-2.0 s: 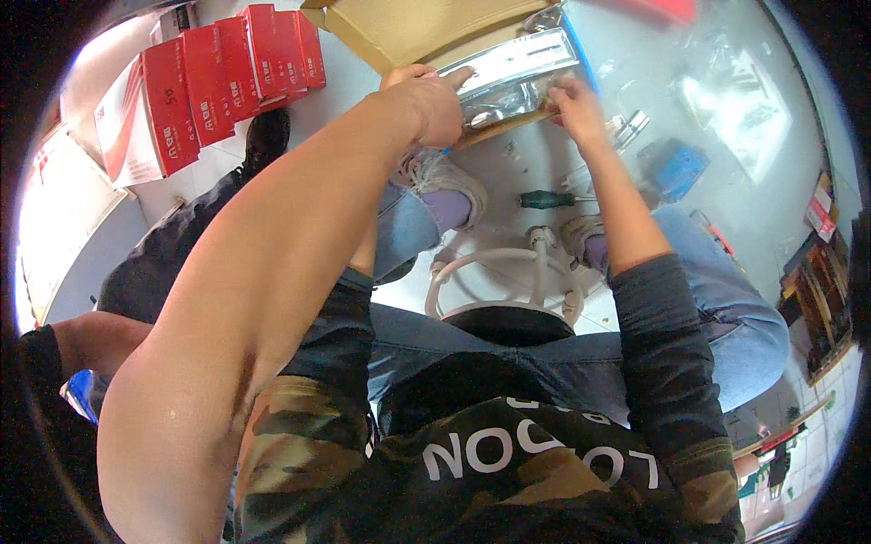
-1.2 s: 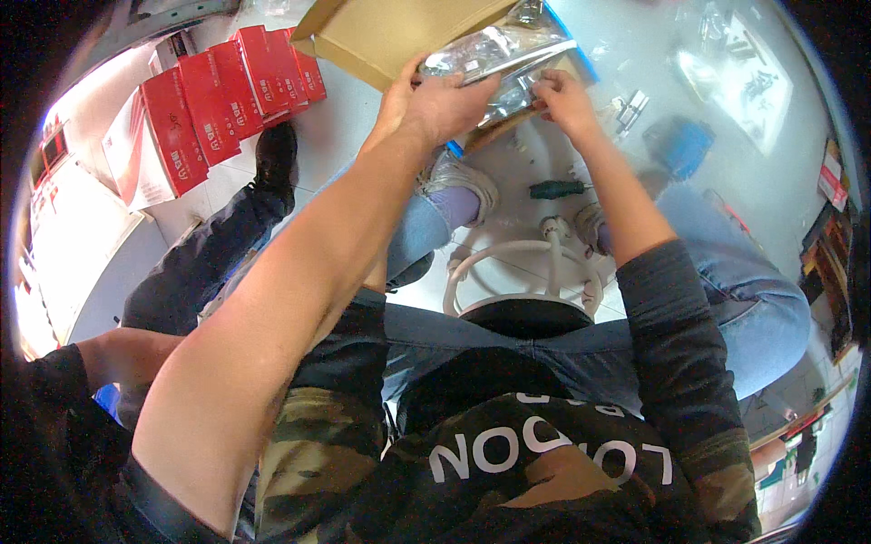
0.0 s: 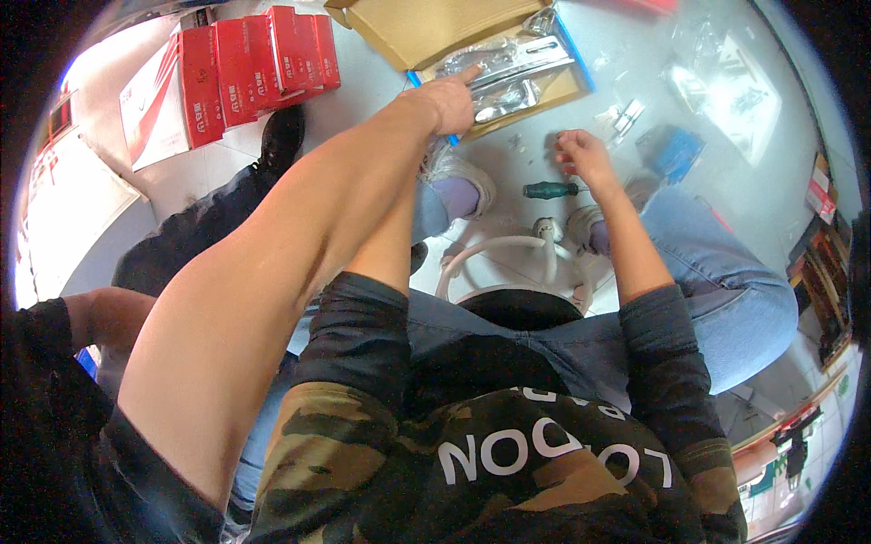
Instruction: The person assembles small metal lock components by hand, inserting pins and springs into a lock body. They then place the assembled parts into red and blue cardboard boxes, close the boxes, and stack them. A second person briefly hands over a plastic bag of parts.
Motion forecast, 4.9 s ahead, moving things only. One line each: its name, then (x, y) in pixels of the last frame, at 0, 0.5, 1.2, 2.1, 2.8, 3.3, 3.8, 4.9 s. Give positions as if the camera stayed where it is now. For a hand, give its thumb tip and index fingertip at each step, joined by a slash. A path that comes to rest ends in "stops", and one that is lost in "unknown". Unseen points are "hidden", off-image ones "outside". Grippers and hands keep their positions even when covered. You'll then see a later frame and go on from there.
shiny handle plate in a plastic bag: (504, 60) (504, 60) (509, 63) (538, 68) (481, 69) (510, 69) (515, 54) (500, 61)
left hand: (456, 119)/(451, 118) (455, 119)/(447, 121) (470, 70)/(455, 61) (523, 91)/(520, 95) (475, 96)/(464, 88) (470, 75)/(461, 62) (473, 70)/(466, 49) (312, 47)/(359, 31)
right hand: (560, 138)/(556, 141) (560, 136)/(556, 138) (564, 110)/(565, 112) (547, 95)/(550, 65) (679, 116)/(701, 111) (631, 105)/(650, 94) (559, 20)/(565, 3) (578, 44)/(580, 36)

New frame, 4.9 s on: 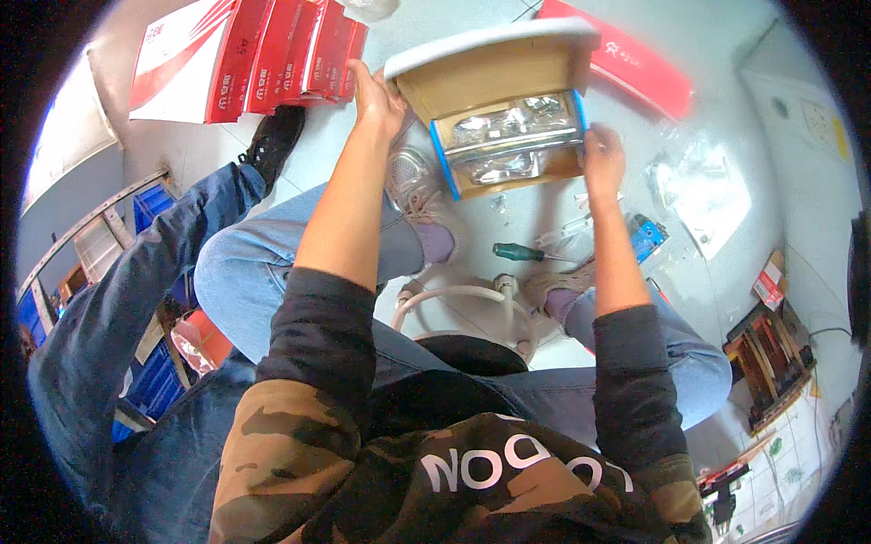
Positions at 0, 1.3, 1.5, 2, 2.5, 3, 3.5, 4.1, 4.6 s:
blue and white cardboard box: (506, 129) (509, 154) (508, 150) (510, 152) (513, 118) (510, 84) (519, 116) (525, 111) (525, 111)
left hand: (349, 55)/(393, 54) (472, 210)/(460, 196) (477, 213)/(462, 192) (474, 207)/(459, 182) (456, 166)/(433, 143) (451, 106)/(424, 85) (444, 87)/(446, 75) outside (124, 61)/(135, 58)
right hand: (586, 130)/(589, 122) (576, 175)/(584, 164) (574, 178)/(585, 165) (573, 179)/(582, 167) (587, 140)/(598, 136) (590, 101)/(607, 82) (593, 157)/(605, 141) (586, 229)/(601, 214) (377, 222)/(400, 165)

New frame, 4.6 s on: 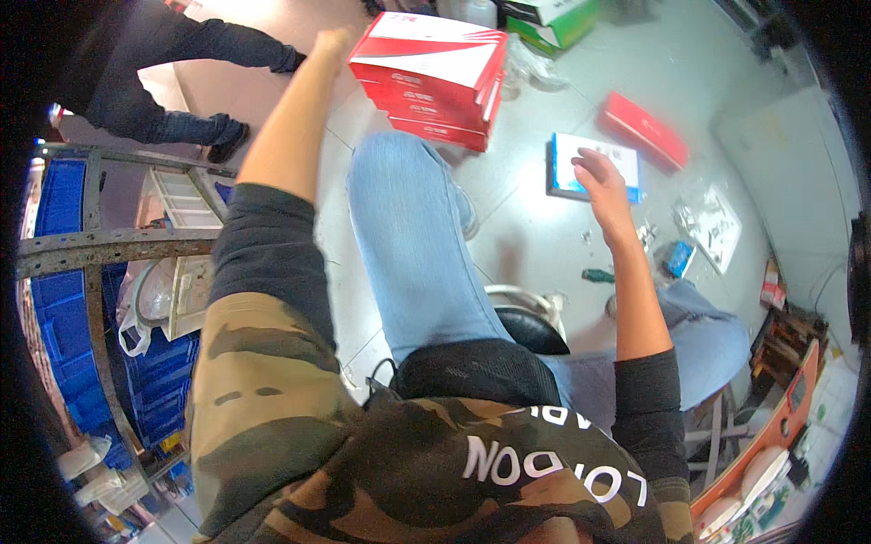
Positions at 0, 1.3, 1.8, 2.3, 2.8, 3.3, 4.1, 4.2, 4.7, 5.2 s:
red and white cardboard box: (429, 54) (422, 53) (430, 56) (428, 42) (426, 37) (423, 41) (421, 46) (421, 45) (424, 47) (431, 57)
left hand: (355, 23)/(345, 32) outside (406, 43)/(409, 32) (409, 63)/(409, 54) (414, 83)/(416, 81) (401, 63)/(404, 58) outside outside (354, 33)/(366, 42) (364, 62)/(367, 64)
right hand: (577, 167)/(579, 150) outside/(524, 2) outside outside outside outside (504, 12)/outside (502, 6)/outside (483, 92)/(504, 61) (470, 96)/(500, 90)

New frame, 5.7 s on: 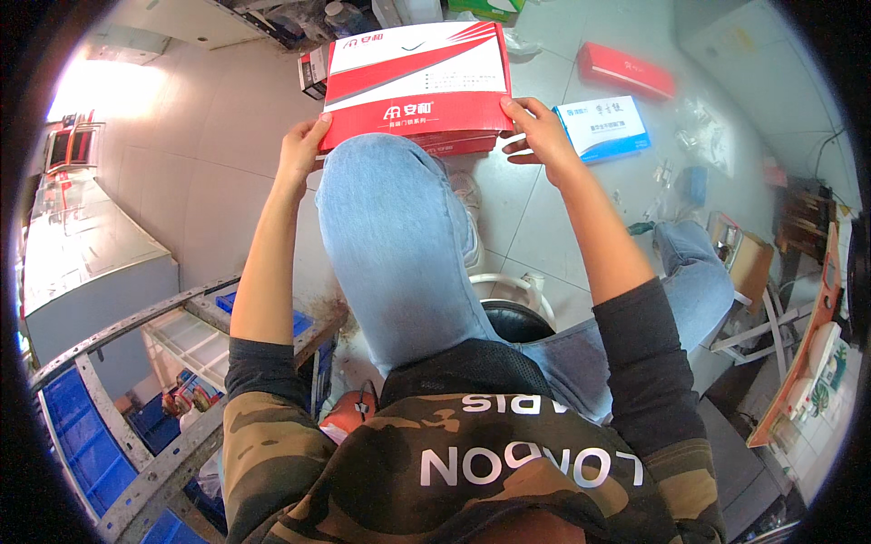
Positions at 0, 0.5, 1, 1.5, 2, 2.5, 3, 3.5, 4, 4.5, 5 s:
red and white cardboard box: (416, 84) (418, 83) (418, 82) (416, 74) (424, 69) (443, 52) (571, 219) (562, 199) (546, 199) stops
red and white cardboard box: (425, 129) (425, 129) (425, 129) (425, 129) (425, 129) (425, 129) (425, 129) (425, 129) (421, 93) (413, 88) (424, 92)
left hand: (328, 114)/(328, 124) (332, 127)/(337, 137) (336, 141)/(327, 128) (353, 131)/(322, 88) (330, 85)/(330, 84) (348, 36)/(346, 38) (538, 191)/(518, 181) (544, 189)/(532, 168) (363, 101)/(360, 115) (329, 91)/(326, 82) (362, 40)/(336, 14)
right hand: (506, 99)/(506, 110) (502, 115)/(503, 126) (498, 123)/(507, 116) (498, 125)/(510, 97) (499, 91)/(513, 102) (526, 80)/(522, 86) (617, 246)/(600, 247) (593, 206)/(601, 201) (490, 107)/(486, 121) outside/(497, 3) (528, 71)/(529, 64)

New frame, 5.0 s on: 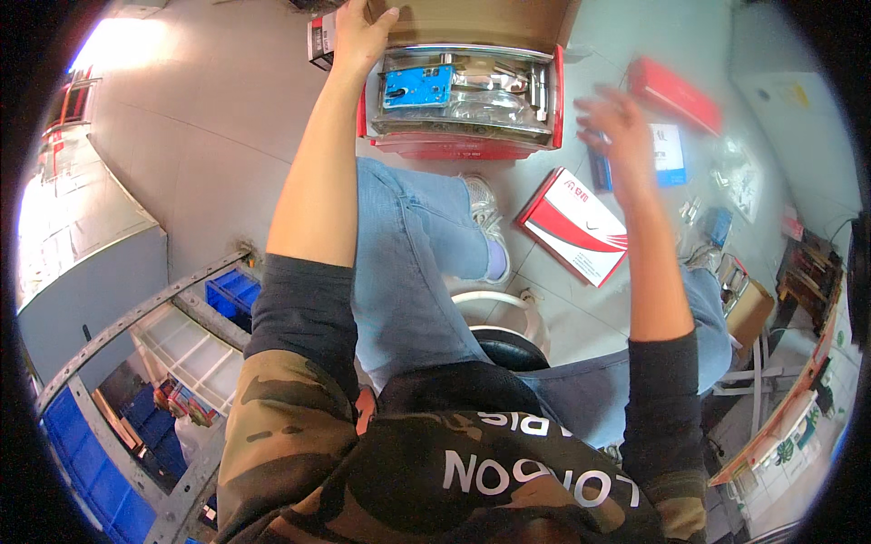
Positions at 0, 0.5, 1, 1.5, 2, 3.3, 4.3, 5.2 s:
long chrome handle plate in plastic wrap: (465, 120) (463, 124) (454, 126) (458, 136) (446, 134) hidden (466, 122) (466, 122)
blue mortise lock body: (418, 87) (418, 87) (418, 87) (418, 87) (418, 87) (418, 87) (434, 87) (258, 122)
left hand: (391, 15)/outside (415, 49)/outside (408, 47)/outside (402, 53)/outside (395, 60)/(382, 6) (488, 124)/(492, 95) (444, 112)/(437, 85) (158, 126)/(292, 6)
right hand: (598, 103)/(596, 88) (550, 135)/(553, 117) (533, 147)/(532, 133) (536, 176)/(527, 155) (510, 124)/(511, 107) (571, 379)/(581, 363) (555, 329)/(562, 313) (558, 294)/(561, 275)

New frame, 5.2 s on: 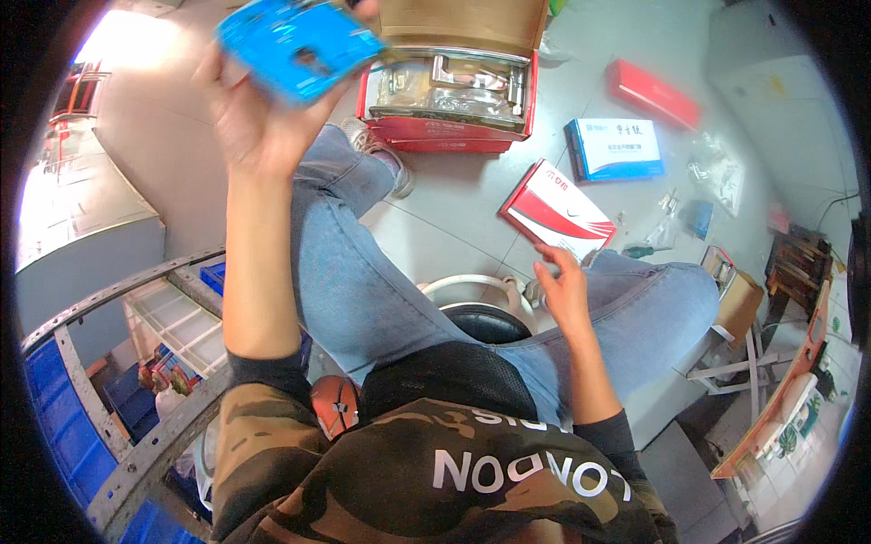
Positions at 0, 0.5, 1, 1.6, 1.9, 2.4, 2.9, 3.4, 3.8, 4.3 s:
blue mortise lock body: (299, 48) (272, 131) (277, 122) (276, 118) (272, 114) (276, 91) (266, 68) (280, 91) (282, 90) (318, 78)
silver lock cylinder: (517, 90) (517, 91) (521, 90) (530, 92) (535, 94) (546, 97) (676, 241) (674, 238) (685, 268) (695, 269)
left hand: (230, 40)/outside (236, 119)/(269, 99) (243, 106)/(277, 91) (248, 97)/(290, 80) (243, 92)/(283, 75) (224, 88)/(302, 33) (210, 89)/(281, 20) (217, 103)/(283, 64) (221, 101)/(283, 65) (252, 75)/(323, 50)
right hand: (539, 265)/(542, 248) (522, 88)/(515, 75) (523, 81)/(521, 77) (519, 80)/(519, 79) (522, 85)/(518, 83) (565, 100)/(573, 107) (682, 268)/(678, 235) (682, 250)/(672, 238) (691, 275)/(683, 266) (703, 275)/(692, 264)

